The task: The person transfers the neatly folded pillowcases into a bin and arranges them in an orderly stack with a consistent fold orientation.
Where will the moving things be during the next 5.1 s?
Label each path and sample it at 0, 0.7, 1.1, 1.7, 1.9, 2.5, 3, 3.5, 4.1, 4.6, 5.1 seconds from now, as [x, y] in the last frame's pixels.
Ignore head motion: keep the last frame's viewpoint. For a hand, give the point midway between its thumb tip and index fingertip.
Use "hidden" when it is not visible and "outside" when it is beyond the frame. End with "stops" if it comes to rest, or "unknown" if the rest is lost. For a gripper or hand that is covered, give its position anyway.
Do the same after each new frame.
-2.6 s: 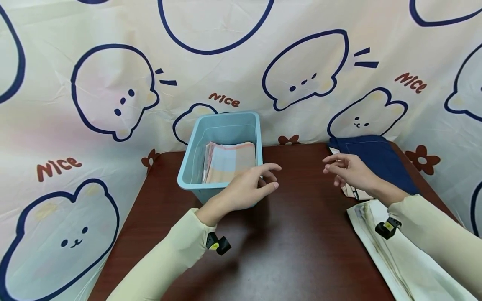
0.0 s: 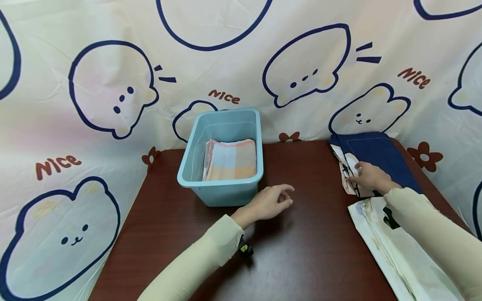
folded navy blue pillowcase: [374, 160] [373, 160] [374, 160] [373, 160] [371, 160] [361, 160] [354, 160] [347, 161] [335, 161] [329, 162] [328, 162]
left hand: [289, 196] [287, 196] [288, 198] [287, 196] [287, 196] [288, 195] [287, 194] [286, 192] [287, 192] [288, 190] [288, 184]
right hand: [348, 174] [346, 177] [346, 179] [343, 181] [342, 179] [334, 178] [328, 180] [320, 185] [309, 187] [302, 182] [311, 171]

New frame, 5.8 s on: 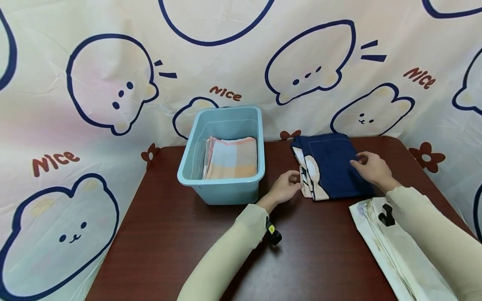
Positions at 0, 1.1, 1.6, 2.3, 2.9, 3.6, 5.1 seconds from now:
folded navy blue pillowcase: [330, 164] [326, 172] [324, 181] [322, 185] [323, 187] [322, 188] [327, 184]
right hand: [349, 158] [343, 165] [337, 172] [336, 175] [335, 177] [336, 173] [340, 168]

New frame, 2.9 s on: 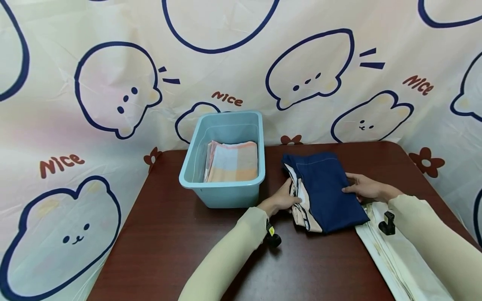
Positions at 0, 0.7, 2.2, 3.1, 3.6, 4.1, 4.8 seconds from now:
folded navy blue pillowcase: [323, 191] [323, 192] [327, 187] [326, 184] [327, 182] [324, 177] [312, 172]
left hand: [292, 187] [290, 185] [294, 180] [291, 174] [290, 173] [285, 168] [276, 161]
right hand: [335, 181] [336, 177] [339, 172] [341, 166] [341, 162] [337, 158] [329, 155]

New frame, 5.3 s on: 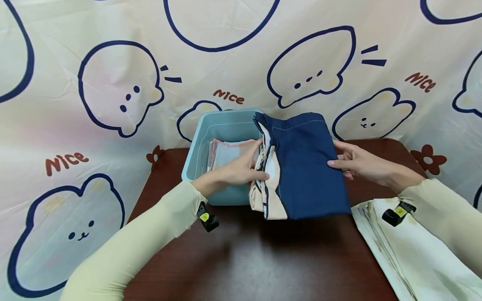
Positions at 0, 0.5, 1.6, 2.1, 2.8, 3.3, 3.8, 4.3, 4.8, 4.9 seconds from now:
folded navy blue pillowcase: [299, 166] [285, 162] [265, 157] [257, 154] [247, 150] [240, 144] [236, 140] [230, 136] stops
left hand: [262, 153] [250, 150] [229, 144] [222, 141] [214, 138] [208, 133] [204, 131] [202, 126] stops
right hand: [320, 149] [307, 147] [289, 143] [281, 140] [271, 136] [264, 130] [258, 126] [253, 122] stops

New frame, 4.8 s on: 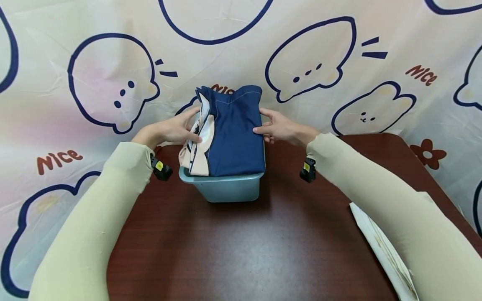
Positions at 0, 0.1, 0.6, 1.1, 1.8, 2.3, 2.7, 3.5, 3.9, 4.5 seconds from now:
folded navy blue pillowcase: [226, 132] [225, 132] [221, 134] [222, 135] [223, 137] [222, 139] [222, 140] [223, 142] [224, 143] [231, 154]
left hand: [199, 121] [199, 121] [197, 123] [197, 125] [198, 126] [198, 129] [199, 132] [200, 134] [201, 134] [205, 140]
right hand: [248, 117] [248, 117] [246, 119] [245, 119] [245, 122] [245, 125] [245, 126] [245, 128] [245, 128] [242, 132]

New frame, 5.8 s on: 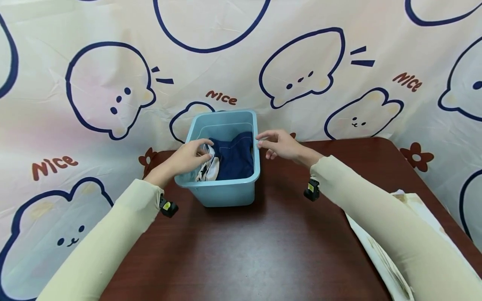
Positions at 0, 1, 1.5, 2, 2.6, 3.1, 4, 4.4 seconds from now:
left hand: [208, 150] [225, 164] [228, 166] [239, 170] [260, 185] [270, 200] [279, 209] [281, 209]
right hand: [253, 140] [271, 153] [282, 159] [293, 163] [304, 170] [314, 175] [330, 184] [342, 187]

